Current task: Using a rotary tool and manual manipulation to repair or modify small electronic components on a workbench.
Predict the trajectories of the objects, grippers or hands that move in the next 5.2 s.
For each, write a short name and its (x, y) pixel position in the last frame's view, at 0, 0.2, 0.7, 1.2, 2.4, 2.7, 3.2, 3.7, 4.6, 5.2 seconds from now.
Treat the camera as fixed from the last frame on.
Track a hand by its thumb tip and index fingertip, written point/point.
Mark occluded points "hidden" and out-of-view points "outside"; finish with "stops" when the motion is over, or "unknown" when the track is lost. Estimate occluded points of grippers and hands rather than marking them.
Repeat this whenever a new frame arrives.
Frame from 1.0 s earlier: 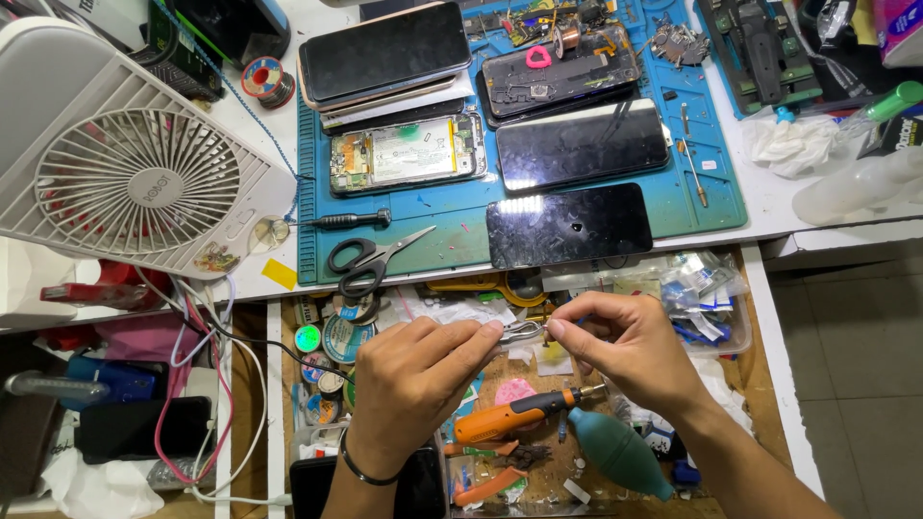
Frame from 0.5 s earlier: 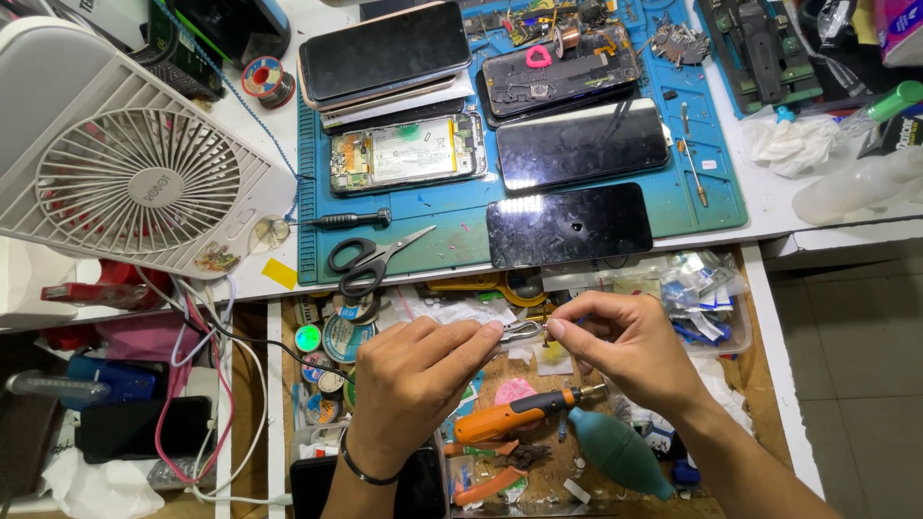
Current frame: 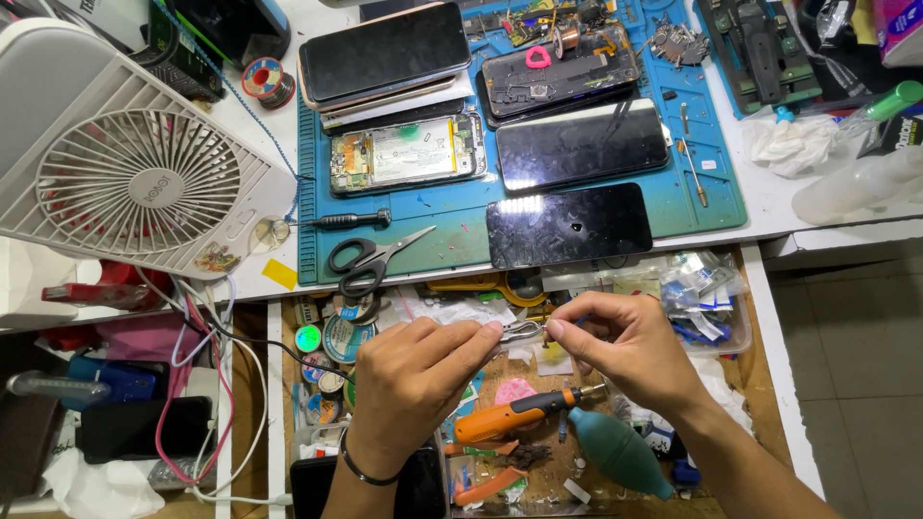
curved metal tweezers: (505, 332) (504, 331) (487, 317) (467, 306) (508, 326) stops
small thin flex cable component: (548, 326) (548, 326) (559, 292) (577, 285) (564, 294) (559, 298) (558, 302) (554, 318) (552, 319) (560, 315)
left hand: (492, 343)/(494, 332) (494, 343)/(495, 332) (478, 336)/(481, 310) (457, 321)/(467, 303) (502, 341)/(501, 320) (507, 341)/(507, 324) stops
right hand: (549, 327)/(550, 341) (549, 327)/(551, 338) (572, 310)/(553, 303) (579, 306)/(574, 268) (576, 310)/(556, 303) (571, 309)/(556, 314) (564, 310)/(558, 323) (561, 313)/(558, 323) (560, 318)/(557, 323) (567, 307)/(557, 323)

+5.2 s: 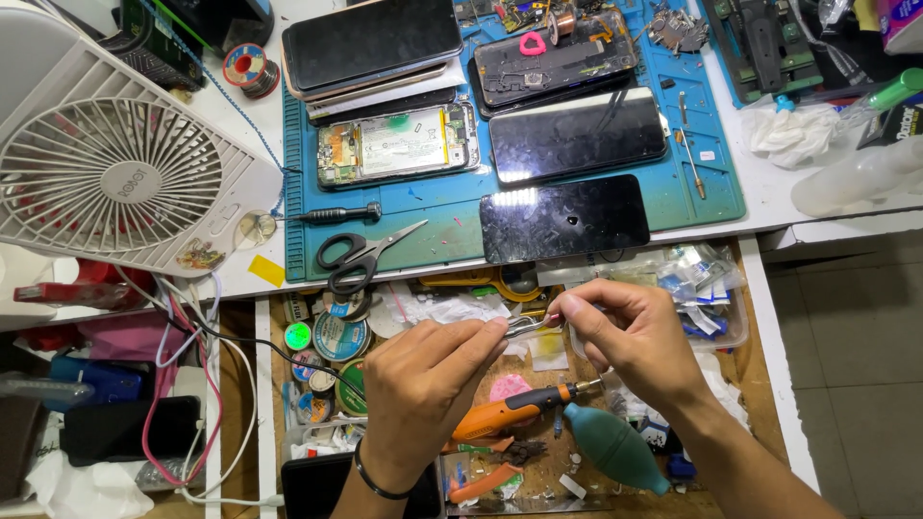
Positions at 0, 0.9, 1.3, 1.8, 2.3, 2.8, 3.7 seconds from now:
curved metal tweezers: (509, 326) (468, 307) (505, 332) stops
small thin flex cable component: (555, 311) (557, 291) (565, 309) (550, 325) stops
left hand: (502, 341)/(499, 327) (462, 325)/(462, 302) (502, 346)/(507, 331) stops
right hand: (563, 303)/(552, 320) (565, 307)/(549, 302) (565, 305)/(552, 333) (560, 314)/(555, 341) stops

